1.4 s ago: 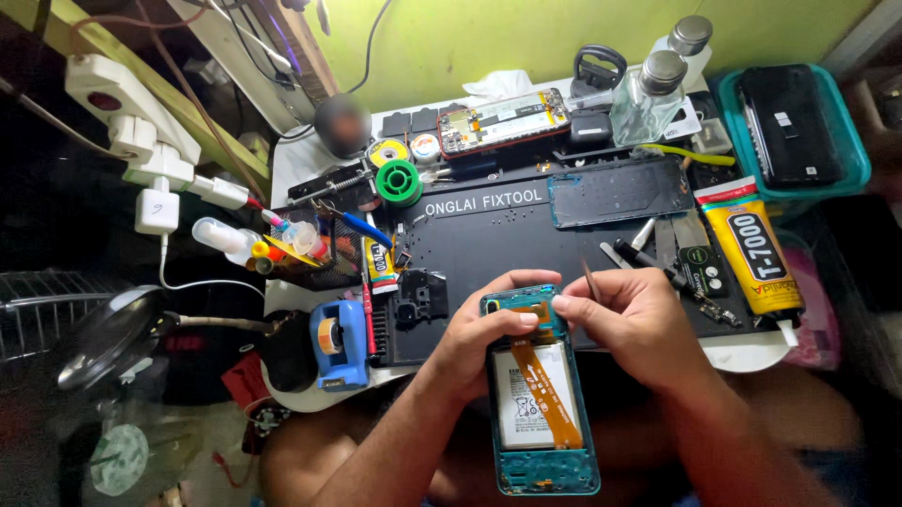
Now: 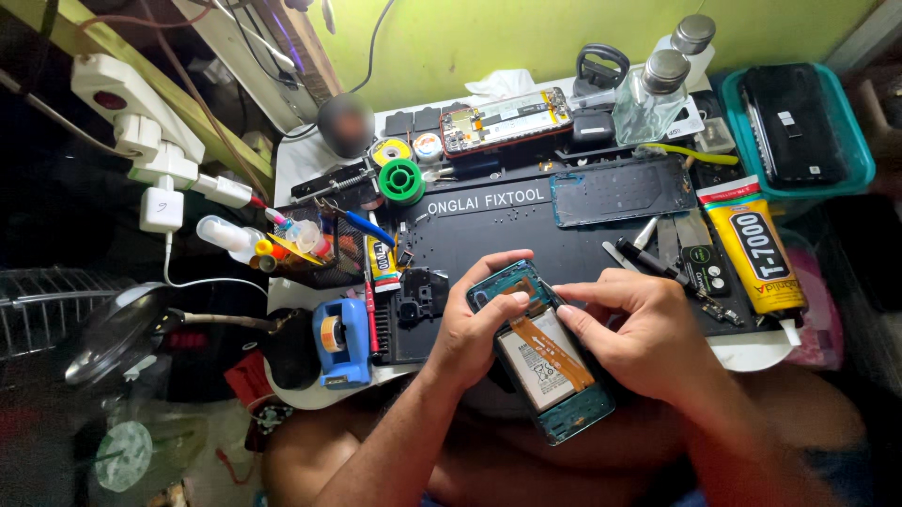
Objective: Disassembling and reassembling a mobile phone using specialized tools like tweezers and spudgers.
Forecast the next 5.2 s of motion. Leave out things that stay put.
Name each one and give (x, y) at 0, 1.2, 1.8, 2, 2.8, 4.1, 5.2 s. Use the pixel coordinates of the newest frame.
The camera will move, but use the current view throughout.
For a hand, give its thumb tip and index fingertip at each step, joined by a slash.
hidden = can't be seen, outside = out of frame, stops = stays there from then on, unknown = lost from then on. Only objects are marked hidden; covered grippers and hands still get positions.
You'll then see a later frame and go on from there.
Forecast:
opened teal smartphone with orange flex cable: (540, 352) (549, 369) (530, 386) (527, 387) (539, 358) stops
thin metal pry tool: (564, 299) hidden (583, 272) (655, 249) hidden hidden (549, 281)
left hand: (528, 299)/(527, 254) (542, 311)/(548, 266) (530, 317)/(550, 287) (532, 321)/(559, 288) (534, 300)/(541, 271) (532, 303)/(524, 268) (533, 299)/(526, 265)
right hand: (568, 310)/(553, 293) (561, 280)/(557, 291) (571, 282)/(564, 299) (615, 256)/(616, 263) (599, 285)/(582, 270) (551, 284)/(540, 284) (554, 278)/(543, 286)

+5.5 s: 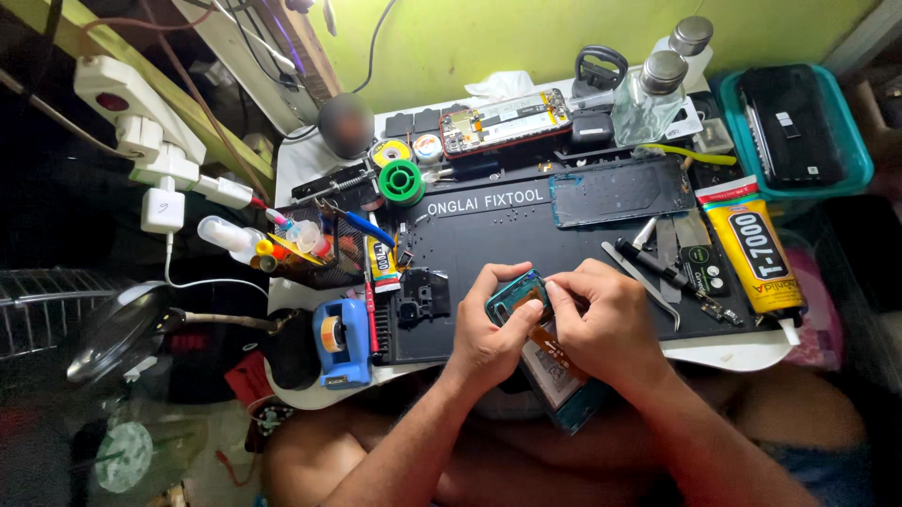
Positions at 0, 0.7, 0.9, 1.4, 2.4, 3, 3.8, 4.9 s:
opened teal smartphone with orange flex cable: (547, 353) (546, 355) (547, 363) (551, 367) (548, 377) (539, 381) (545, 390) (547, 383)
thin metal pry tool: (550, 282) (562, 287) (566, 288) (575, 293) (593, 273) (622, 276) (615, 284) (578, 291)
left hand: (533, 302)/(525, 269) (537, 301)/(529, 268) (551, 313)/(546, 276) (551, 319)/(550, 280) (546, 315)/(549, 278) (533, 313)/(546, 279) (552, 329)/(552, 293) (546, 321)/(548, 293)
right hand: (554, 281)/(544, 289) (555, 278)/(547, 281) (559, 285)/(555, 278) (560, 292)/(559, 272) (574, 288)/(557, 252) (603, 267)/(583, 258) (568, 303)/(566, 298) (589, 300)/(566, 282)

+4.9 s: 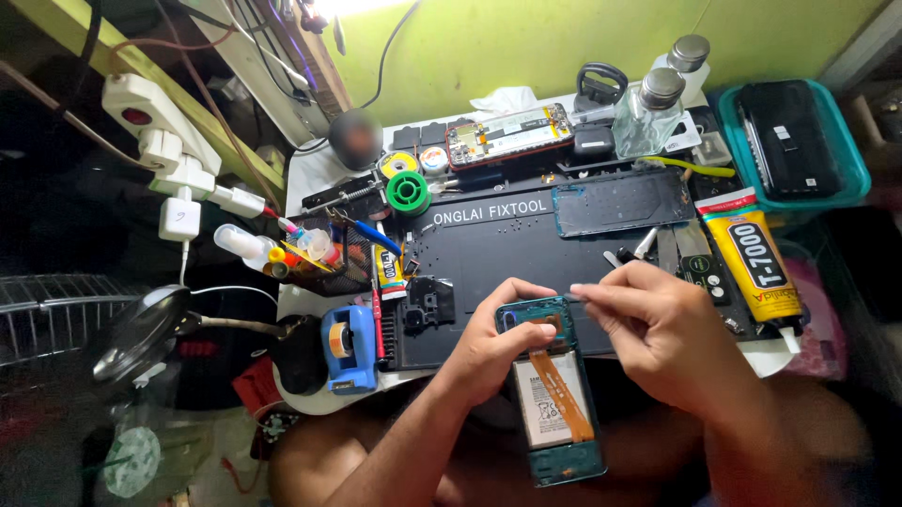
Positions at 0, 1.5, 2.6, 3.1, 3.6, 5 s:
opened teal smartphone with orange flex cable: (551, 390) (551, 393) (504, 408) (511, 405) (514, 267) (455, 270)
thin metal pry tool: (581, 300) (575, 306) (565, 319) (561, 325) hidden (556, 298)
left hand: (550, 329)/(552, 302) (557, 337)/(560, 302) (526, 347)/(527, 324) (540, 346)/(541, 320) (457, 349)/(533, 265) (525, 268)/(496, 247)
right hand: (591, 309)/(569, 291) (576, 305)/(566, 316) (582, 317)/(571, 320) (553, 331)/(545, 330) (595, 256)/(585, 261) (564, 300)/(561, 298)

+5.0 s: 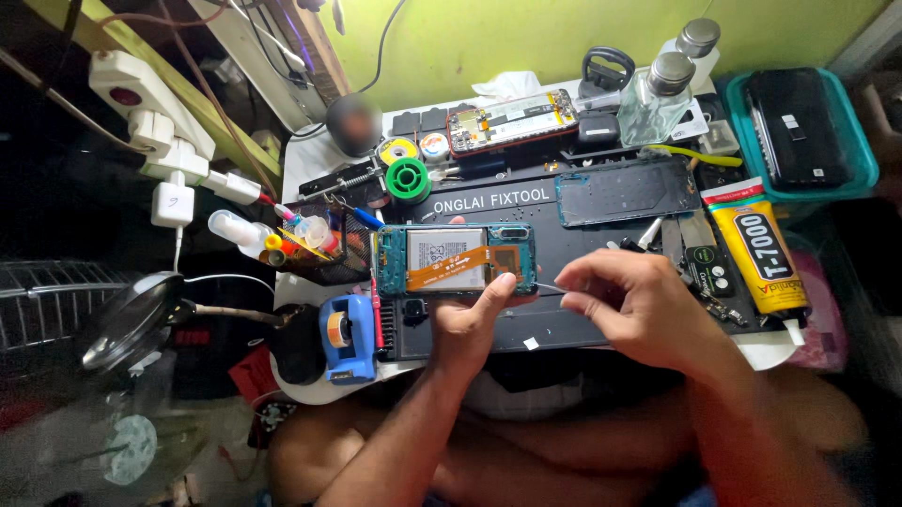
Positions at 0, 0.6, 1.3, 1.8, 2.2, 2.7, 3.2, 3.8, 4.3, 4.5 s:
opened teal smartphone with orange flex cable: (455, 259) (444, 251) (439, 247) (438, 244) (442, 244) (445, 249) (448, 242) stops
thin metal pry tool: (558, 289) (545, 263) (538, 249) (534, 253) (536, 253) (540, 263) (541, 259) (560, 259) (608, 212) (601, 215)
left hand: (528, 258)/(497, 236) (498, 256)/(487, 246) (494, 248)/(478, 235) (491, 249)/(478, 234) (495, 250)/(482, 236) (501, 253)/(490, 245) (507, 247)/(495, 246) (504, 240)/(492, 241) (506, 249)/(492, 249) (506, 244)/(493, 241)
right hand: (566, 291)/(563, 288) (556, 261)/(557, 267) (551, 247)/(551, 255) (541, 257)/(544, 268) (544, 254)/(547, 257) (546, 261)/(550, 269) (551, 257)/(549, 273) (561, 262)/(551, 264) (609, 212)/(601, 218) (601, 221)/(596, 222)

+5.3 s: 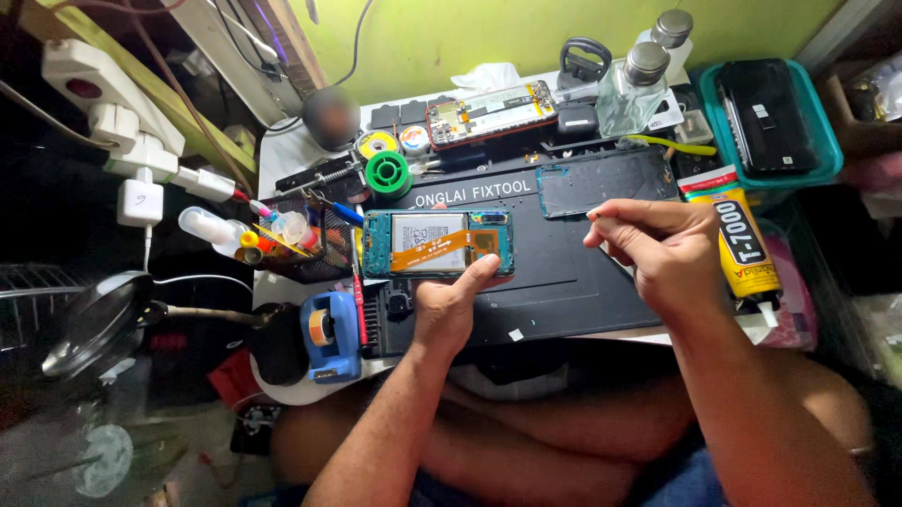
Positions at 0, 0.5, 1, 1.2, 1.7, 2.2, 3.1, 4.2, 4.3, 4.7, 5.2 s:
opened teal smartphone with orange flex cable: (437, 242) (440, 242) (440, 244) (441, 245) (441, 243) (446, 246) (462, 262) stops
thin metal pry tool: (595, 217) (692, 215) hidden hidden hidden (631, 227) (511, 316) (514, 311) stops
left hand: (507, 243)/(487, 237) (497, 261)/(482, 236) (494, 262)/(443, 215) (494, 262)/(442, 214) (494, 263)/(444, 214) (489, 273)/(452, 216) (474, 284)/(487, 221) (473, 273)/(475, 242) (476, 279)/(483, 232) (471, 268)/(469, 233) (469, 277)/(477, 225)
right hand: (591, 221)/(591, 214) (646, 216)/(640, 211) (706, 220)/(694, 228) (677, 219)/(679, 208) (663, 218)/(681, 202) (613, 273)/(581, 246) (516, 311)/(505, 326) (516, 313)/(501, 311) (523, 323)/(506, 306) (523, 314)/(520, 311) (524, 320)/(525, 319)

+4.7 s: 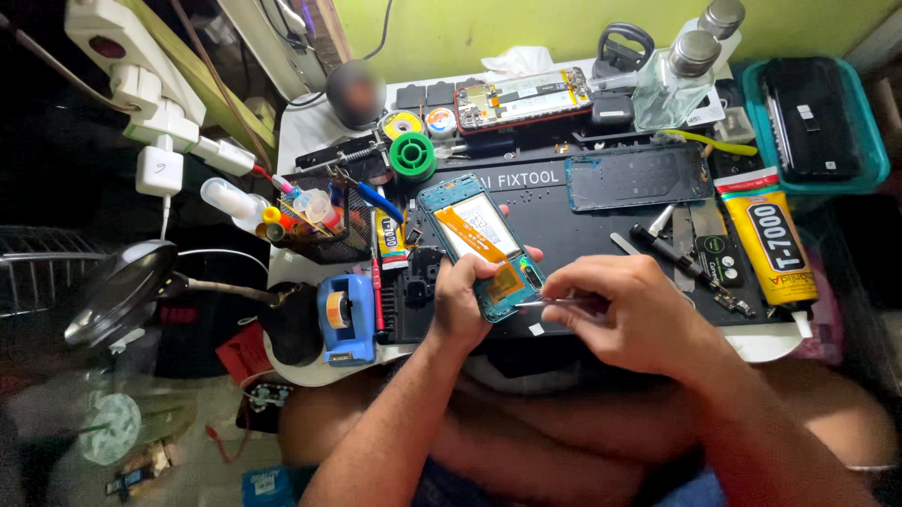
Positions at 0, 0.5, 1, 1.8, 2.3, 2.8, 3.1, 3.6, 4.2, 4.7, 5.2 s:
thin metal pry tool: (552, 301) (546, 304) (546, 304) (538, 299) (536, 301) (530, 304) (542, 299) (641, 231) (690, 203) (700, 201) (681, 221)
left hand: (495, 254)/(493, 218) (492, 263)/(501, 211) (491, 264)/(500, 209) (498, 245)/(487, 224) (498, 239)/(484, 221) (501, 238)/(484, 221) (498, 251)/(498, 212) (495, 268)/(503, 210) stops
right hand: (549, 304)/(547, 301) (549, 311)/(550, 310) (552, 310)/(556, 305) (557, 294)/(548, 303) (551, 293)/(554, 314) (546, 297)/(549, 315) (550, 295)/(546, 304) (643, 236)/(642, 245) (700, 198)/(694, 198) (699, 206)/(693, 193) (687, 218)/(674, 236)

